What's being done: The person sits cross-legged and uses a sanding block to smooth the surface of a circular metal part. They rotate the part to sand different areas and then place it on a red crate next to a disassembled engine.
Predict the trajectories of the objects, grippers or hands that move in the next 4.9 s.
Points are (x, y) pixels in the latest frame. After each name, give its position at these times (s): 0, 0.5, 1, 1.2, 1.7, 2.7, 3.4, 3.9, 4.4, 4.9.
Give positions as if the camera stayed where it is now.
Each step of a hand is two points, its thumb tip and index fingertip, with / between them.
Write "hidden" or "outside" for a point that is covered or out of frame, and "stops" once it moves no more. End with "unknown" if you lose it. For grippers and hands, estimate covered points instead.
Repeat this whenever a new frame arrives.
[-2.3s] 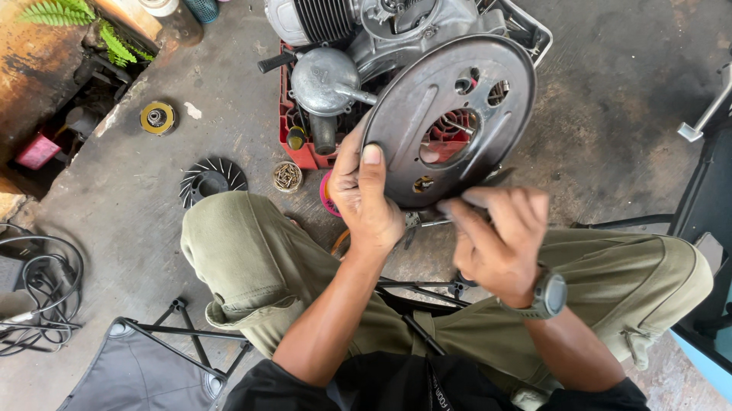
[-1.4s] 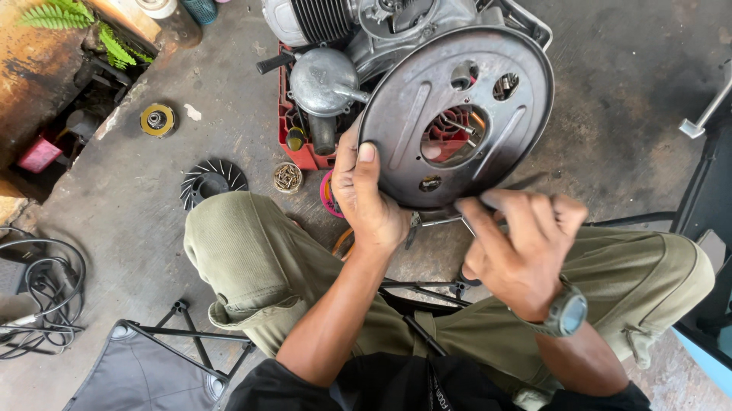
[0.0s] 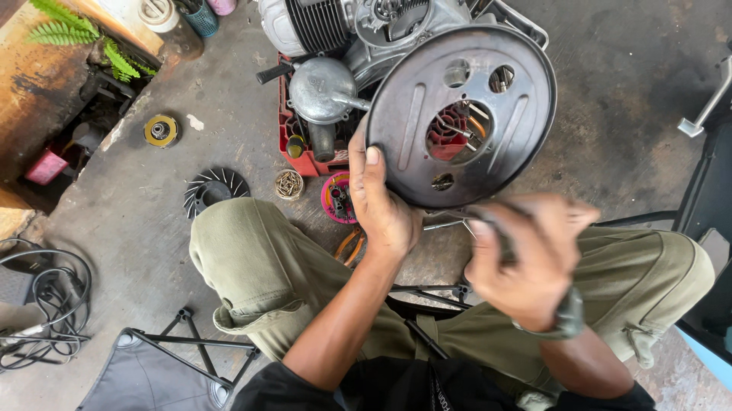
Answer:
round metal plate with holes: (461, 118) (499, 128) (466, 129) (466, 132) (459, 126) (439, 117) stops
reddish-brown folded sandpaper: (494, 231) (534, 197) (551, 196) (487, 210) (458, 207) (503, 180) (497, 170) (494, 169) stops
left hand: (371, 159)/(373, 124) (398, 172)/(392, 129) (346, 148)/(432, 131) (351, 151)/(434, 150) (357, 156)/(405, 139) (348, 156)/(420, 160) (354, 161)/(399, 146) (357, 161)/(405, 140) (356, 160)/(403, 137) (349, 159)/(405, 141)
right hand: (479, 223)/(479, 221) (546, 197)/(542, 193) (541, 214)/(537, 203) (475, 260)/(475, 219) (474, 220)/(453, 222) (485, 216)/(459, 208) (478, 202)/(461, 210) (475, 207)/(461, 212) stops

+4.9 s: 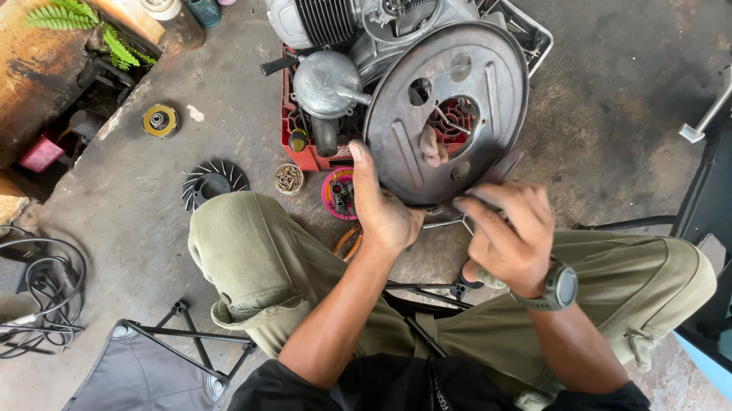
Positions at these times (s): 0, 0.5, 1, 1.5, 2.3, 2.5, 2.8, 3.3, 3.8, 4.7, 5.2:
reddish-brown folded sandpaper: (498, 172) (491, 181) (508, 171) (503, 168) (509, 161) (505, 162) (501, 162) (508, 158) (510, 156) (508, 153) (489, 166)
left hand: (358, 155)/(415, 139) (365, 154)/(418, 136) (361, 157)/(414, 141) (365, 156)/(418, 140) (372, 158)/(421, 145) (374, 162)/(423, 148) (374, 160)/(423, 146) (369, 161)/(414, 138) stops
right hand: (484, 208)/(462, 214) (479, 219)/(463, 220) (483, 203)/(468, 207) (484, 204)/(467, 211) (490, 207)/(469, 209) (480, 207)/(465, 211) (471, 213)/(462, 214) (476, 203)/(468, 206) (480, 201)/(472, 203) (483, 199)/(472, 201) (463, 217)/(456, 214)

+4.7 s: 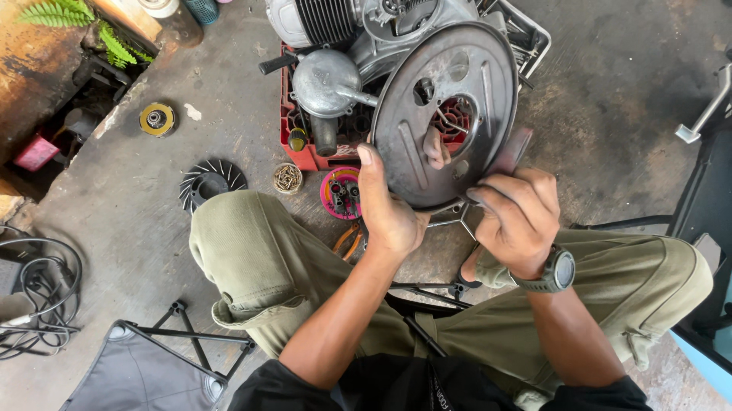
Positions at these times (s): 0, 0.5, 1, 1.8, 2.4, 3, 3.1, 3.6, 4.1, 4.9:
reddish-brown folded sandpaper: (510, 154) (491, 167) (563, 154) (519, 159) (509, 166) (516, 160) (522, 156) (512, 163) (525, 152) (506, 168)
left hand: (368, 166)/(409, 130) (370, 160)/(410, 133) (351, 153)/(421, 157) (373, 162)/(425, 146) (371, 164)/(416, 137) (369, 162)/(411, 136) (358, 162)/(413, 142) (372, 162)/(419, 139) (362, 160)/(419, 146) (368, 165)/(414, 138)
right hand: (485, 200)/(473, 202) (466, 218)/(457, 214) (548, 203)/(546, 195) (507, 200)/(479, 205) (497, 211)/(471, 212) (504, 199)/(478, 204) (514, 195)/(486, 202) (504, 200)/(479, 206) (519, 186)/(488, 194) (499, 205)/(472, 211)

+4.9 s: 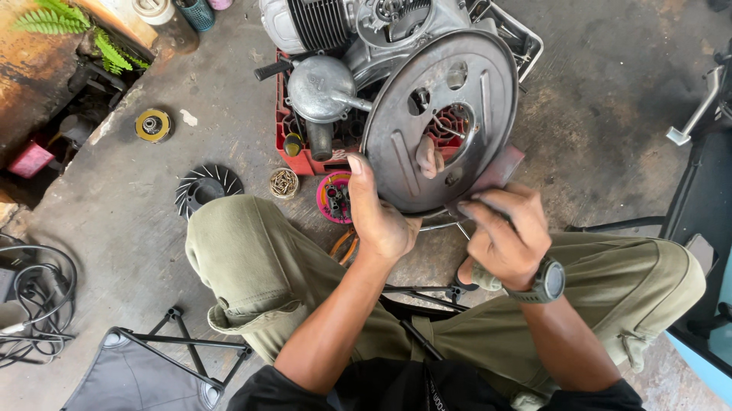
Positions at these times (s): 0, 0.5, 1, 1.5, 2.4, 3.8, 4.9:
reddish-brown folded sandpaper: (498, 171) (514, 165) (501, 171) (500, 175) (543, 161) (513, 180) (515, 200)
left hand: (361, 170)/(406, 143) (361, 173)/(399, 146) (364, 172)/(407, 142) (363, 177)/(411, 151) (358, 172)/(400, 140) (342, 182)/(383, 151) (356, 172)/(390, 136)
right hand: (492, 208)/(465, 214) (500, 202)/(480, 206) (483, 215)/(470, 212) (470, 231)/(465, 214) (513, 195)/(490, 200) (472, 264)/(474, 222) (496, 214)/(492, 211)

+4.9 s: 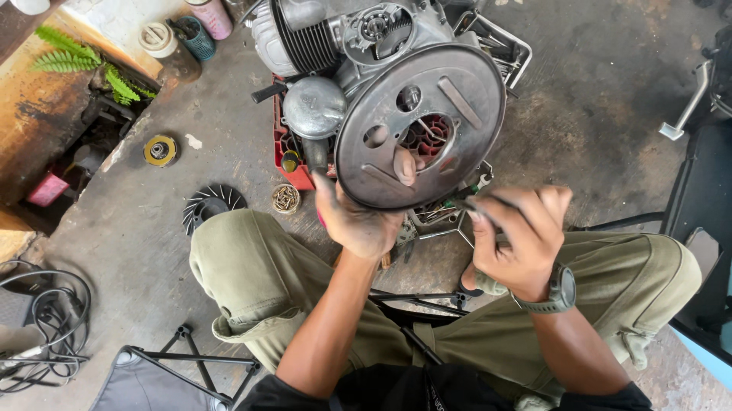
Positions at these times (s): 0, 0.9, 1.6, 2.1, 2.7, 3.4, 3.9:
round metal plate with holes: (421, 127) (457, 146) (452, 140) (457, 140) (452, 134) (459, 132) (453, 156)
reddish-brown folded sandpaper: (492, 202) (504, 189) (490, 189) (471, 196) (464, 202) (514, 201) (531, 220)
left hand: (342, 183)/(370, 148) (353, 199)/(410, 172) (356, 195)/(395, 168) (363, 193)/(402, 166) (366, 191)/(401, 163) (346, 177)/(402, 159) (323, 175)/(398, 167)
right hand: (475, 216)/(472, 214) (477, 210)/(450, 215) (465, 216)/(450, 221) (461, 225)/(447, 226) (462, 219)/(444, 220) (509, 205)/(510, 200) (532, 231)/(524, 214)

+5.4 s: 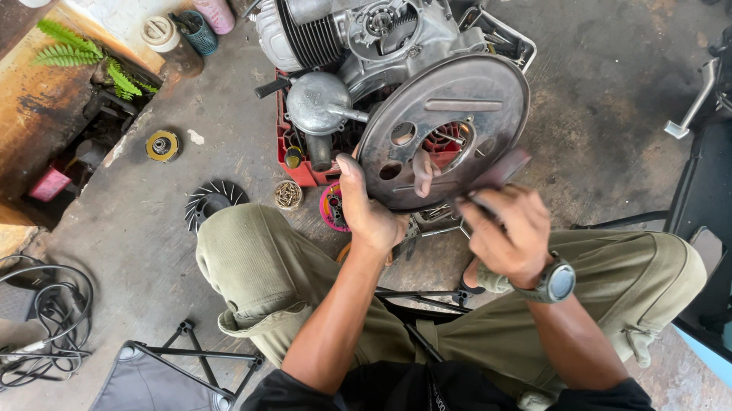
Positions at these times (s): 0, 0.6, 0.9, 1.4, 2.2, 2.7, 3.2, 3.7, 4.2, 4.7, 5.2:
round metal plate with holes: (444, 132) (444, 136) (446, 136) (441, 133) (448, 135) (454, 140) (448, 135) (448, 132) (438, 130) (459, 125) (499, 131)
reddish-brown folded sandpaper: (499, 172) (493, 175) (479, 187) (505, 183) (486, 190) (491, 193) (492, 191) (477, 202) (504, 193) (546, 194) (560, 201)
left hand: (344, 163)/(409, 138) (350, 164)/(411, 141) (350, 164)/(411, 141) (334, 177)/(400, 139) (340, 195)/(408, 160) (349, 207)/(418, 176) (345, 199)/(411, 170) (359, 187)/(407, 155) (350, 190)/(370, 159) (336, 174)/(396, 143) (376, 171)/(423, 150)
right hand: (479, 224)/(467, 215) (476, 215)/(467, 216) (463, 279)/(454, 233) (474, 232)/(466, 221) (462, 221)/(439, 225) (474, 211)/(455, 215) (475, 212)/(457, 212) (457, 219)/(440, 224) (483, 213)/(455, 214) (556, 197)/(542, 197) (569, 206)/(562, 204)

